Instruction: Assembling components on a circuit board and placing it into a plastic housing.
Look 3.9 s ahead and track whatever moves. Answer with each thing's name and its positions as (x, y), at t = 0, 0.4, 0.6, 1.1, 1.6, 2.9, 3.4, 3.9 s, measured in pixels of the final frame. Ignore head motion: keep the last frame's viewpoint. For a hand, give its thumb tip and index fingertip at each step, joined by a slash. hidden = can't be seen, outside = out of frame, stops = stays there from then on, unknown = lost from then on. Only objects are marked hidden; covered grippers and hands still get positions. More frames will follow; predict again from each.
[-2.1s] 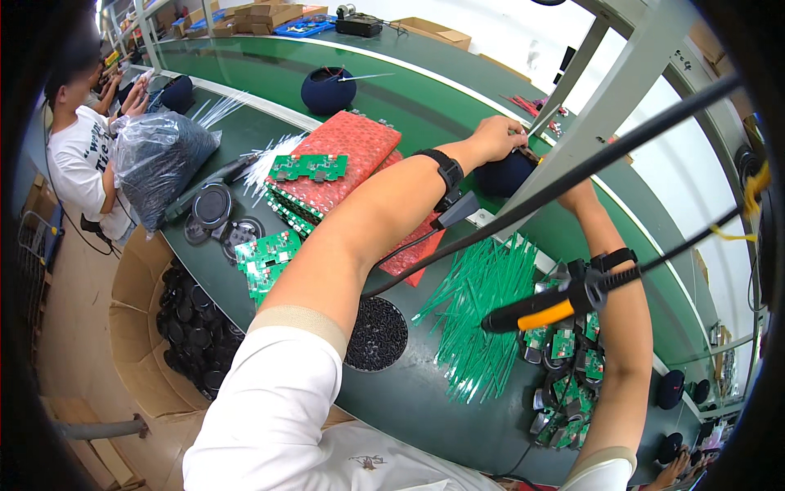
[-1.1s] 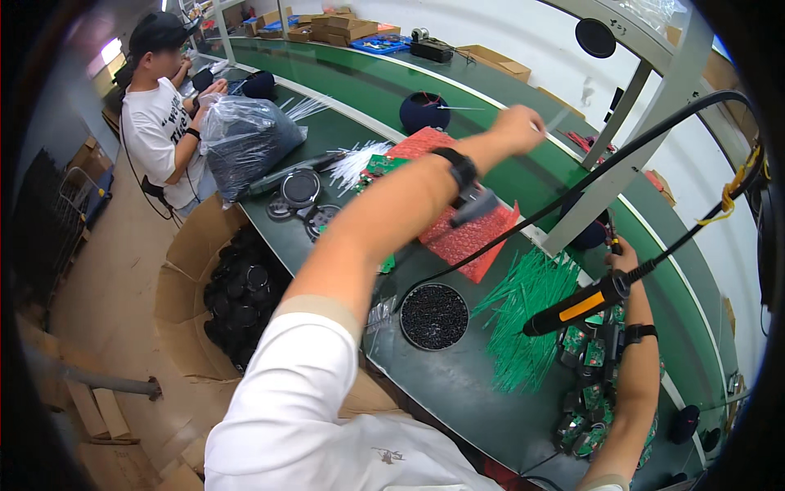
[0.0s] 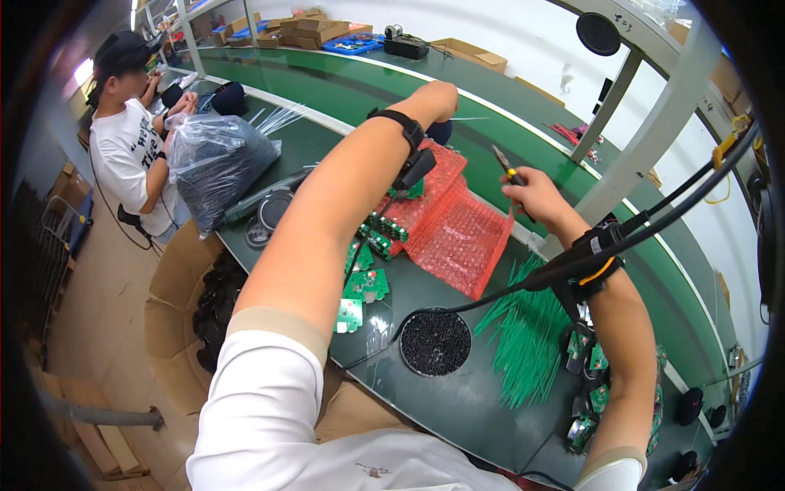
yellow and black cutting pliers: (508, 169) (482, 151) (476, 152) (483, 149) (502, 135) (502, 161) (530, 180) (610, 303)
dark blue ball-shaped speaker shell: (439, 130) (448, 129) (444, 131) (451, 135) (462, 145) (482, 160) (542, 246) (542, 246)
white zip tie tail: (470, 118) (470, 118) (471, 118) (477, 113) hidden (518, 133) (410, 97) hidden
left hand: (441, 112)/(452, 111) (455, 126)/(459, 121) (454, 123)/(453, 120) (469, 124)/(465, 125) (473, 140)/(471, 136) (503, 140)/(499, 137) (381, 114)/(379, 113) (334, 117)/(345, 91)
right hand: (503, 189)/(503, 184) (480, 168)/(483, 160) (475, 167)/(477, 157) (480, 163)/(482, 153) (484, 133)/(491, 132) (495, 169)/(503, 164) (523, 184)/(526, 188) (606, 304)/(610, 296)

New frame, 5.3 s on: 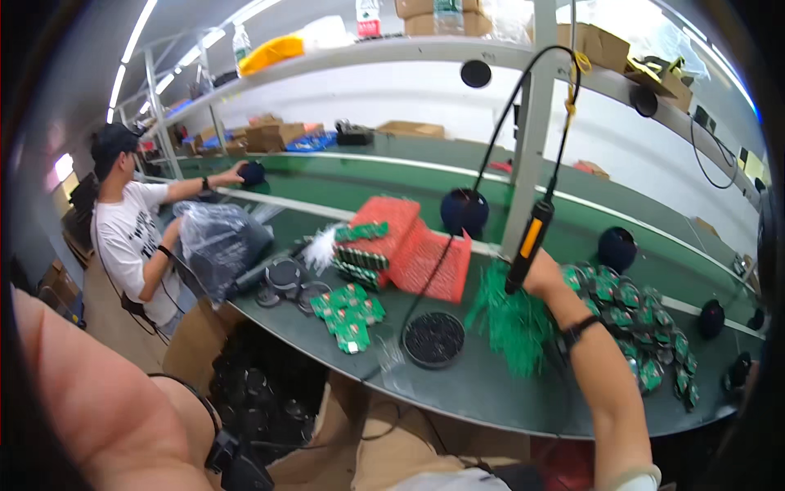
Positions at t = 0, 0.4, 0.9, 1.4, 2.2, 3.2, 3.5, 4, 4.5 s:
small green circuit board: (352, 336) (352, 336) (401, 360) (460, 386) (506, 373) (509, 368) (513, 364) (514, 362) (502, 379)
round black plastic housing: (285, 275) (285, 275) (285, 275) (287, 276) (480, 403) (487, 401) (486, 403) (498, 408) (497, 409)
left hand: (130, 229)/(133, 111) (322, 333)/(316, 298) (400, 382)/(392, 342) (289, 282)/(262, 272) (477, 442)/(482, 423) (479, 432)/(478, 404) (484, 433)/(474, 408) (497, 422)/(509, 401) (476, 439)/(488, 416)
right hand: (521, 277)/(526, 265) (546, 284)/(547, 274) (481, 374)/(479, 351) (473, 382)/(466, 367) (515, 369)/(511, 357) (520, 366)/(517, 353) (523, 361)/(522, 348) (525, 360)/(522, 346) (512, 385)/(511, 369)

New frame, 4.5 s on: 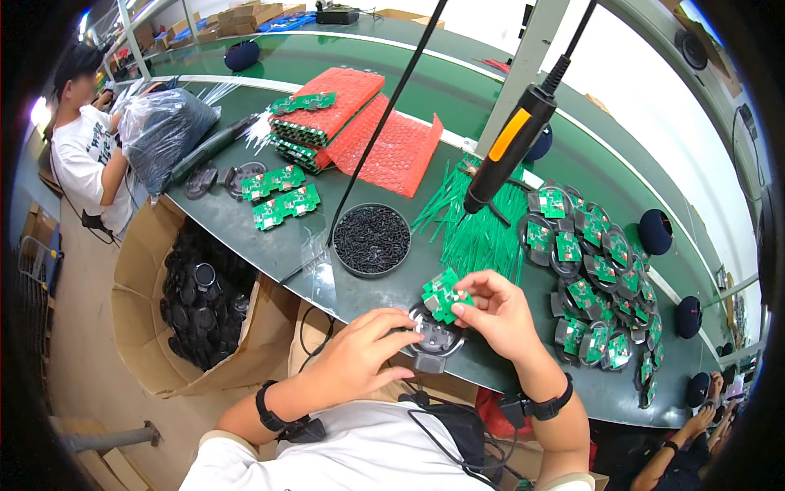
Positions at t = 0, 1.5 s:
small green circuit board: (445, 296) (435, 314)
round black plastic housing: (433, 335) (425, 319)
left hand: (405, 367)/(421, 342) (424, 327)/(426, 300)
right hand: (457, 306)/(459, 284) (443, 327)/(438, 305)

